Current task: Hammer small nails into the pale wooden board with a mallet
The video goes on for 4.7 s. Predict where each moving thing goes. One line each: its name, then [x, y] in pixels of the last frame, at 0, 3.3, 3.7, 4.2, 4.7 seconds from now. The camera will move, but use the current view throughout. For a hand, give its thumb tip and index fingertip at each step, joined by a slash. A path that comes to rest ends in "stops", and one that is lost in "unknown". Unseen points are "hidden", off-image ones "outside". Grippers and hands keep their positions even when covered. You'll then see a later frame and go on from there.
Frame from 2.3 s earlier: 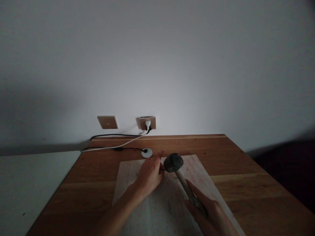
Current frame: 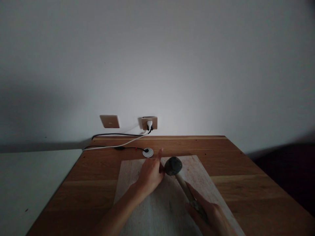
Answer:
black rubber mallet with wooden handle: [181, 181] hidden [194, 181] [189, 182] [189, 181]
left hand: [159, 172]/[163, 149] [172, 170]/[176, 171] [171, 171]/[175, 155] stops

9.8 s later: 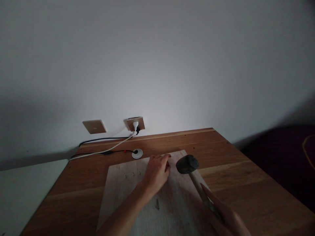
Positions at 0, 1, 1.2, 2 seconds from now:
black rubber mallet with wooden handle: [196, 182] [186, 177] stops
left hand: [167, 166]/[172, 158] [163, 168]/[168, 150] stops
right hand: [203, 202]/[196, 188] [190, 193]/[188, 179] stops

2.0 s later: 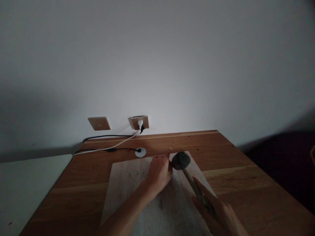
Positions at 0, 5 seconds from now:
left hand: [167, 167]/[172, 150] [176, 165]/[181, 168]

